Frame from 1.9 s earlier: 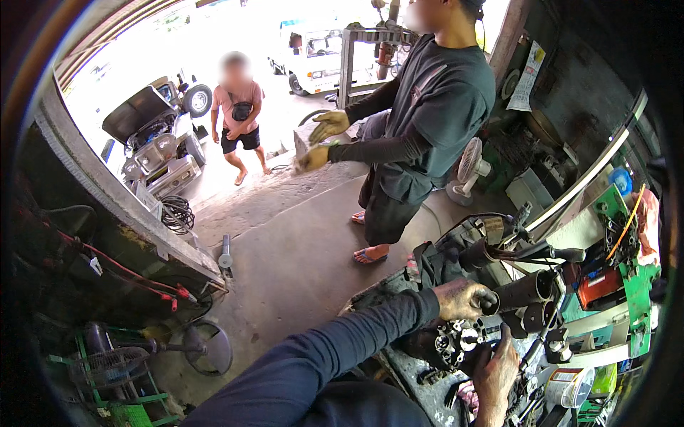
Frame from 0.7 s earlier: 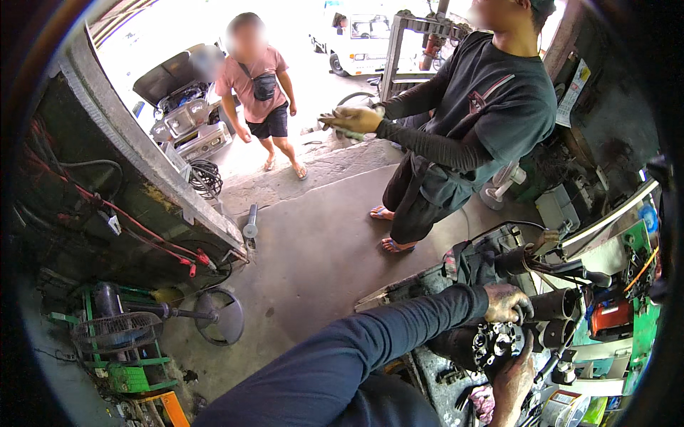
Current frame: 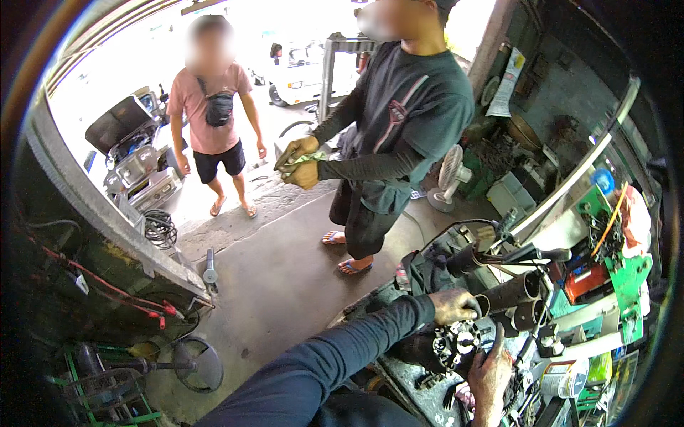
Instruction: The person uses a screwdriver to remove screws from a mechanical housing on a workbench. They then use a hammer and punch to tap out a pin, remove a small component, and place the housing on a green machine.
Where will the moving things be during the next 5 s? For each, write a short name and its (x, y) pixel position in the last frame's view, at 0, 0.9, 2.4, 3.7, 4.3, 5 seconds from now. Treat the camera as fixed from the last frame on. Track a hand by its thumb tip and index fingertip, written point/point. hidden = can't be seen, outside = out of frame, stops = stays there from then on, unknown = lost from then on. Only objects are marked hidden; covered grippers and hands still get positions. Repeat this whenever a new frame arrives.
metal alternator housing: (453, 345) (449, 340) hidden (438, 333) (450, 344) (450, 344)
left hand: (473, 319)/(474, 317) (468, 320)/(471, 318) (477, 322)/(479, 319) (444, 271)/(448, 275) (437, 263)/(436, 253) (450, 367)/(446, 329)
right hand: (483, 356)/(504, 326) (472, 359)/(490, 330) outside outside outside/(471, 423) (483, 363)/(484, 353)

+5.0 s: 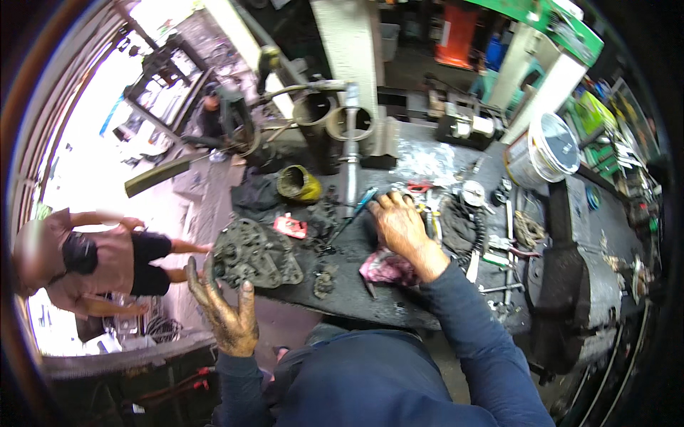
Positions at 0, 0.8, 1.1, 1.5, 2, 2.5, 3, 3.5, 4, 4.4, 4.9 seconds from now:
metal alternator housing: (252, 256) (252, 256) (263, 252) (268, 252) (266, 253) (264, 250) (265, 251) (262, 252) (262, 251) (247, 270) (243, 298)
blue-handled screwdriver: (354, 213) (382, 241) (212, 321) (304, 307) (296, 269) (308, 244) (267, 277) (207, 308) (188, 310) (169, 291) (179, 277)
left hand: (248, 284)/(206, 258) (253, 294)/(228, 240) (260, 280)/(241, 222) (255, 273)/(244, 221) (256, 274)/(241, 222) (260, 279)/(239, 224) (260, 280)/(237, 224) (272, 282)/(235, 226) (275, 280)/(239, 226) (261, 285)/(227, 232) (213, 281)/(218, 253)
right hand: (381, 220)/(375, 209) (413, 240)/(409, 217) (249, 313)/(217, 284) (317, 297)/(319, 278) (304, 255)/(306, 239) (309, 240)/(312, 227) (290, 253)/(286, 234) (212, 294)/(205, 268) (199, 307)/(179, 290) (157, 289)/(140, 249) (166, 282)/(141, 239)

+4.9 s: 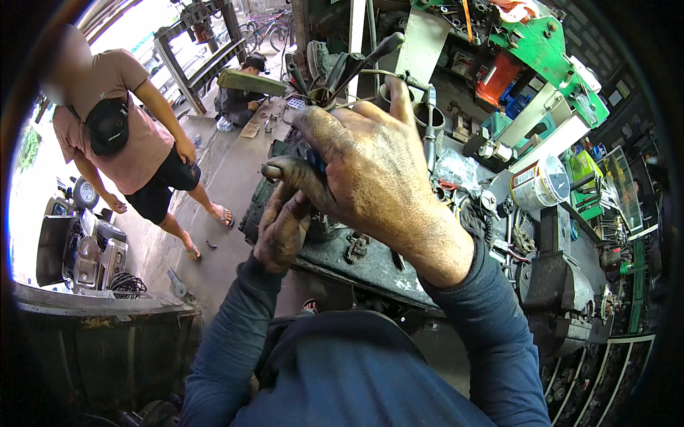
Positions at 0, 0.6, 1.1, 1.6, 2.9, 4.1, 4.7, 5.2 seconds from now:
metal alternator housing: (324, 224) hidden hidden hidden hidden (316, 227) (304, 178) (298, 180)
left hand: (292, 200)/(305, 175) (288, 179)/(311, 166) (295, 173)/(316, 164) (294, 171)/(314, 161) (298, 179)/(318, 160) (301, 188)/(317, 169) (305, 177)/(327, 168) (307, 180)/(328, 157)
right hand: (293, 162)/(287, 105) (289, 156)/(303, 106) (303, 175)/(296, 121) (287, 168)/(296, 119) (284, 173)/(288, 125) (287, 187)/(269, 134) (294, 173)/(294, 136) (294, 158)/(292, 123)

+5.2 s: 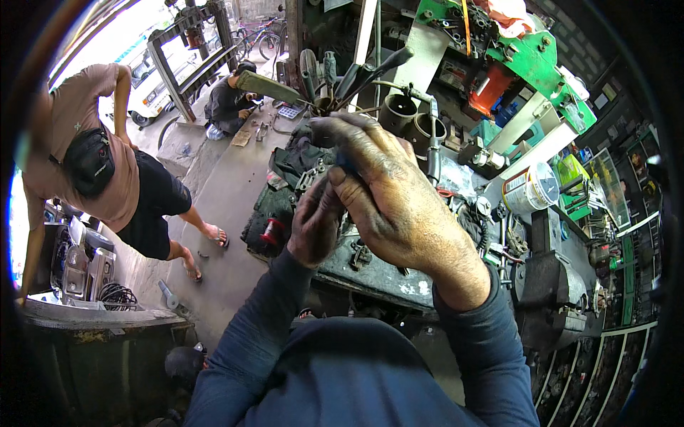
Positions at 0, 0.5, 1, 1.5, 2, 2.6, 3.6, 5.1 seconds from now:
metal alternator housing: (317, 188) (326, 198) (332, 205) (338, 212) (325, 203) (333, 197) (336, 203) (335, 203)
blue-handled screwdriver: (344, 167) (342, 170) (344, 173) (330, 181) hidden hidden hidden (325, 112)
left hand: (328, 188)/(347, 166) (315, 184)/(338, 170) (315, 190)/(331, 172) (346, 232)/(314, 176) (351, 233)/(318, 186) (344, 229)/(318, 185) (352, 241)/(318, 189) (327, 170)/(325, 172)
right hand: (334, 166)/(328, 131) (331, 169)/(335, 124) (329, 186)/(326, 143) (326, 180)/(322, 172) (325, 175)/(330, 166) (317, 198)/(297, 202) (300, 155)/(320, 148) (305, 61)/(303, 77)

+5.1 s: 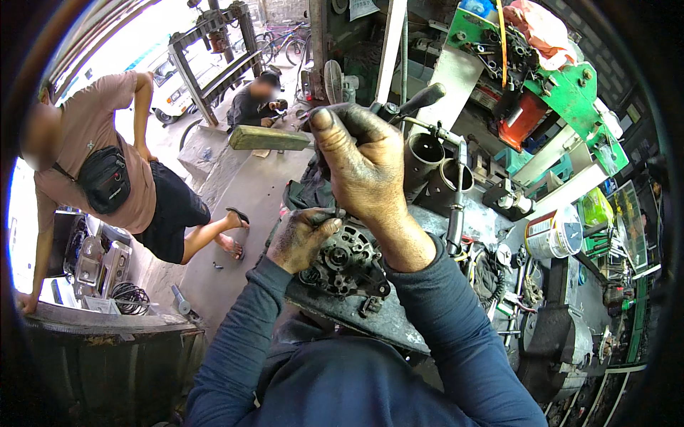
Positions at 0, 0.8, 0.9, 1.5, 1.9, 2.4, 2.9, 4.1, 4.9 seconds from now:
blue-handled screwdriver: (332, 187) (326, 192) (320, 192) (320, 184) (324, 166) (327, 183) (323, 175) (326, 173) (321, 180)
left hand: (339, 225)/(338, 223) (335, 222)/(333, 218) (334, 220)/(333, 217) (332, 223)/(329, 224) (332, 222)/(330, 221) (334, 227)/(332, 224) (338, 224)/(330, 210) (337, 224)/(331, 204) (331, 232)/(326, 212)
right hand: (307, 122)/(308, 135) (283, 140)/(283, 161) (279, 142)/(285, 151) (320, 197)/(280, 163) (307, 158)/(299, 121) (312, 170)/(312, 137) (290, 178)/(286, 139) (299, 167)/(302, 133) (299, 174)/(308, 143)

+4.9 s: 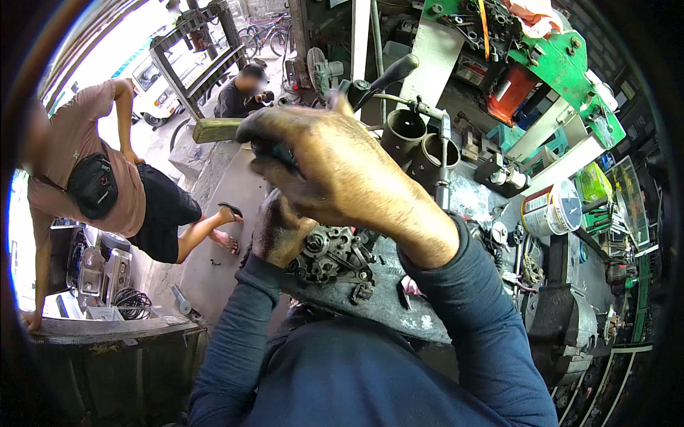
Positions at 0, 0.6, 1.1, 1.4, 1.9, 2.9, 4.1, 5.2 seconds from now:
metal alternator housing: (326, 253) (327, 246) (329, 248) (330, 248) (330, 246) (327, 258) (333, 247) (344, 245)
blue-handled screwdriver: (284, 158) (285, 147) (285, 144) (286, 152) (288, 122) hidden (263, 178) (309, 159)
left hand: (311, 213)/(304, 193) (315, 207)/(307, 189) (314, 207)/(304, 186) (315, 205)/(307, 189) (314, 211)/(311, 192) (310, 204)/(303, 179) (322, 207)/(312, 199) (332, 199)/(326, 198)
right hand: (260, 154)/(269, 122) (269, 137)/(257, 98) (253, 138)/(261, 99) (259, 139)/(263, 102) (268, 131)/(280, 99) (250, 169)/(245, 135) (268, 176)/(273, 182) (291, 120)/(292, 124)

